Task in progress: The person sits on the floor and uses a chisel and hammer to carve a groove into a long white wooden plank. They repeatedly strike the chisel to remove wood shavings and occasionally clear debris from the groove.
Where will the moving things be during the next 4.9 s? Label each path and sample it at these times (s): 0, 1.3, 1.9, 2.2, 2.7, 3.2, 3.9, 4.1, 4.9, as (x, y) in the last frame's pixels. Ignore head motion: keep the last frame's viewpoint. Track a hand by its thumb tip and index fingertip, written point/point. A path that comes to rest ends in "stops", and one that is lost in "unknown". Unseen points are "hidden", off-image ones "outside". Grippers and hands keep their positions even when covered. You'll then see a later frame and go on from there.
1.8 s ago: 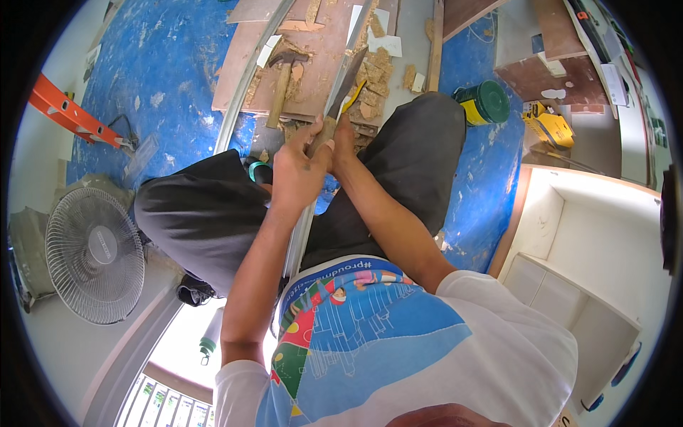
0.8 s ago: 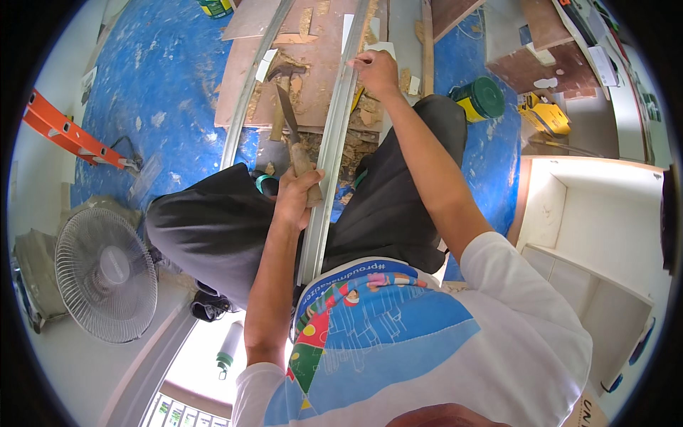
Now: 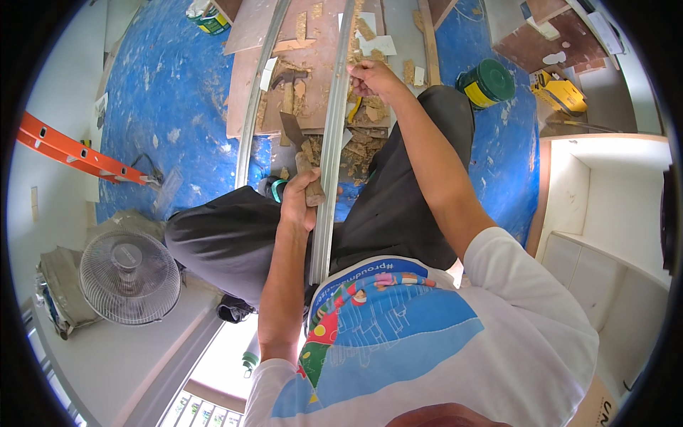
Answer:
wide chisel with wooden handle: (301, 156) (292, 165) (283, 160) (273, 157) (279, 157) (277, 165) stops
long white grooved rail: (336, 117) (327, 122) (337, 125) (338, 114) (337, 115) (330, 116) (330, 111) (332, 109) (333, 97)
left hand: (315, 170)/(326, 171) (299, 174)/(321, 172) (302, 177)/(309, 174) (294, 177)/(307, 170) (294, 178)/(314, 171) (293, 179)/(302, 179) stops
right hand: (346, 68)/(351, 76) (331, 71)/(328, 81) (336, 78)/(329, 81) (345, 67)/(328, 72) (346, 68)/(326, 74) (332, 70)/(324, 82) (332, 64)/(324, 76) (334, 63)/(324, 76) (339, 65)/(326, 77)

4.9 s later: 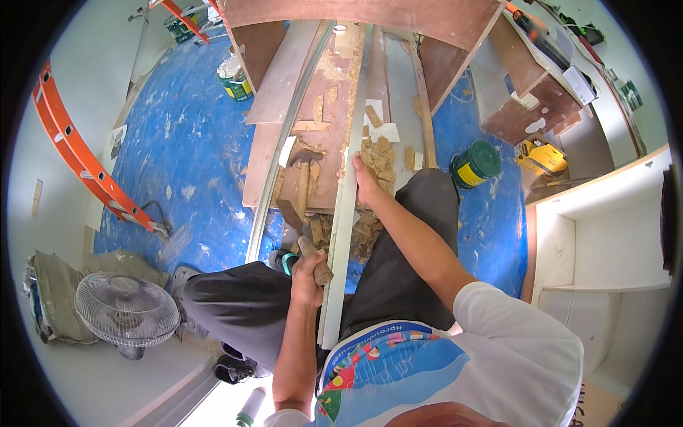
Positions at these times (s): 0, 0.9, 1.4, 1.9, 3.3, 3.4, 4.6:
wide chisel with wooden handle: (303, 237) (304, 235) (294, 230) (301, 226) (302, 213) (306, 209) (301, 213)
long white grooved rail: (348, 181) (344, 193) (345, 196) (341, 195) (321, 171) (321, 171) (330, 193)
left hand: (319, 254)/(324, 252) (321, 254)/(324, 251) (319, 268)/(311, 266) (318, 258)/(312, 256) (310, 256)/(301, 243) (311, 255)/(301, 239) (304, 241)/(293, 233)
right hand: (355, 152)/(342, 162) (343, 195)/(334, 206) (343, 203)/(329, 219) (342, 175)/(358, 170) (323, 144)/(323, 140) (320, 152)/(329, 143) (317, 226)/(322, 230)

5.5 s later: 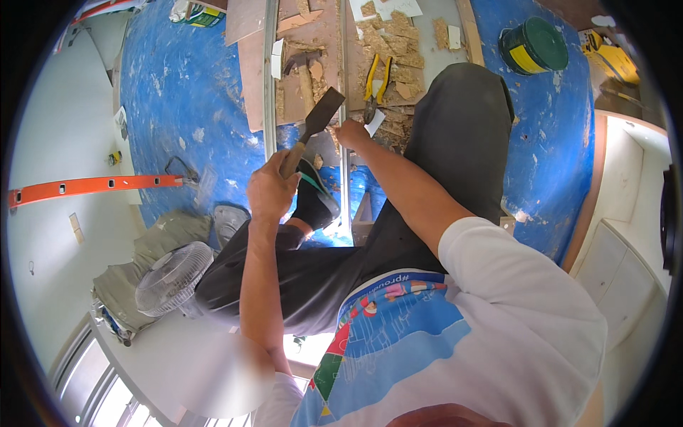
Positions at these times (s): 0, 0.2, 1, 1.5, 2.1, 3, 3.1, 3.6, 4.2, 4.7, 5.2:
wide chisel with wooden handle: (305, 137) (293, 127) (301, 88) (305, 78) (300, 91) (309, 94) (312, 96) (321, 97) (333, 74) (336, 82) (325, 79)
claw hammer with wooden handle: (305, 81) (305, 81) (305, 81) (305, 81) (305, 81) (305, 81) (305, 81) (305, 81) (310, 81) (314, 81) (273, 91)
long white grooved rail: (343, 91) (335, 95) (333, 101) (332, 98) (333, 100) (334, 101) (334, 99) (334, 106) stops
left hand: (294, 178)/(285, 154) (276, 154)/(281, 133) (275, 93)/(283, 84) (278, 86)/(285, 73) (270, 105)/(277, 89) (285, 100)/(287, 93) (291, 100)/(291, 94) (301, 93)/(302, 85) (280, 45)/(284, 44) (322, 109)/(307, 106) (287, 109)/(283, 105)
right hand: (333, 133)/(343, 133) (328, 135)/(335, 138) (329, 138)/(333, 136) (327, 139)/(333, 135) (323, 138)/(333, 137) (325, 138)/(332, 137) (326, 139)/(333, 137) (332, 101)/(330, 83) (324, 94)/(323, 85) (331, 95)/(325, 89) (319, 98)/(319, 92)

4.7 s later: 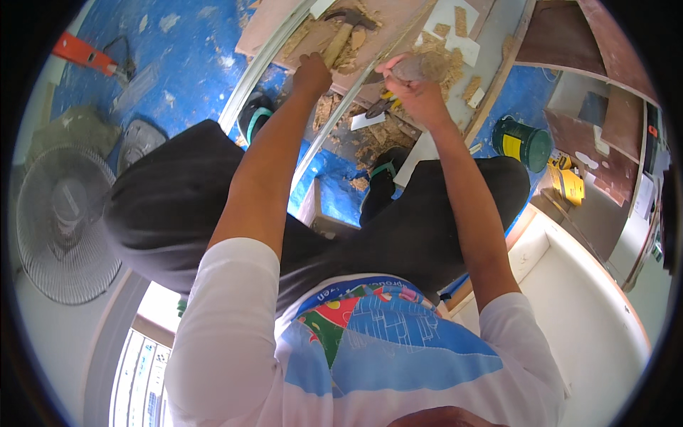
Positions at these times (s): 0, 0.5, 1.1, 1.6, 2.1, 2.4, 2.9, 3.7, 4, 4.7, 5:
wide chisel with wooden handle: (403, 72) (397, 61) (382, 54) (381, 44) (376, 52) (365, 48) (381, 50) (367, 66) (412, 66) (382, 26) (380, 33)
claw hammer with wooden handle: (338, 41) (341, 28) (371, 117) (359, 75) (293, 45) (293, 60) (374, 76) stops
long white grooved rail: (363, 81) (363, 81) (363, 81) (363, 81) (363, 81) (363, 81) (363, 81) (334, 75) (325, 73) (333, 68) (333, 69)
left hand: (329, 71)/(315, 58) (346, 58)/(338, 49) (379, 126)/(382, 77) (383, 132)/(378, 71) (319, 56)/(307, 41) (315, 56)/(304, 39) (388, 58)/(393, 33) (341, 63)/(349, 47) (392, 70)/(371, 67) (352, 13)/(371, 3) (354, 19)/(369, 9)
right hand: (387, 78)/(387, 68) (377, 72)/(379, 65) (365, 64)/(372, 51) (363, 60)/(371, 45) (364, 59)/(370, 39) (361, 64)/(368, 42) (357, 64)/(370, 50) (301, 115)/(313, 114) (289, 117)/(305, 116) (292, 112)/(311, 110) (293, 113)/(311, 111)

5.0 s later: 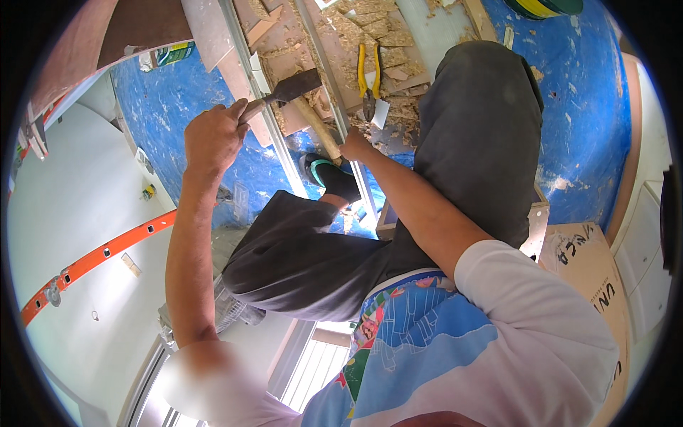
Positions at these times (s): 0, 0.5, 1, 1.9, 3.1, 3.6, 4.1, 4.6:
wide chisel with wooden handle: (271, 98) (277, 99) (283, 88) (278, 92) (286, 106) (296, 104) (304, 88) (312, 74)
long white grooved rail: (333, 94) (332, 95) (333, 98) (333, 97) (334, 99) (335, 99) (324, 110) (324, 110)
left hand: (244, 124)/(243, 105) (249, 123)/(248, 103) (253, 100)/(252, 92) (248, 111)/(248, 96) (266, 118)/(259, 119) (276, 119)/(274, 122) (281, 97)/(274, 92) (291, 106)/(288, 108)
right hand: (338, 148)/(354, 132) (338, 148)/(353, 133) (336, 147)/(351, 131) (336, 148)/(352, 133) (336, 148)/(352, 133) (337, 148)/(354, 133) (284, 116)/(273, 91) (310, 92)/(313, 90)

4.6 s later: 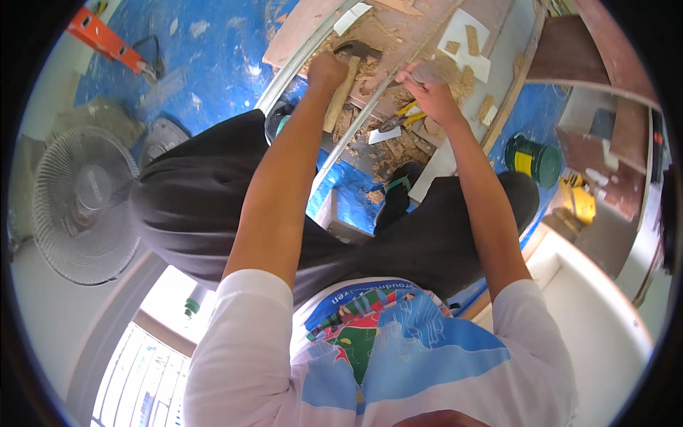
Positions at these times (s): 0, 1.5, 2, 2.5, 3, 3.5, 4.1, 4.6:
wide chisel with wooden handle: (422, 75) (403, 60) (405, 58) (385, 61) (405, 67) (397, 67) (416, 60) (348, 23)
claw hammer with wooden handle: (345, 81) (519, 72) (379, 32) (331, 93) (348, 92) stops
long white grooved rail: (382, 90) (382, 90) (382, 90) (382, 90) (396, 99) (352, 96) (356, 93) (367, 93)
left hand: (342, 62)/(332, 60) (507, 63)/(467, 42) (386, 41)/(374, 36) (342, 80)/(328, 77) (390, 60)/(389, 41) (379, 59)/(376, 47) (399, 65)/(371, 58) (323, 50)/(294, 54)
right hand: (404, 79)/(402, 79) (391, 68)/(397, 59) (391, 69)/(395, 59) (380, 71)/(388, 60) (377, 95)/(397, 96) (325, 129)/(340, 128) (326, 122)/(346, 122) (376, 78)/(379, 84)

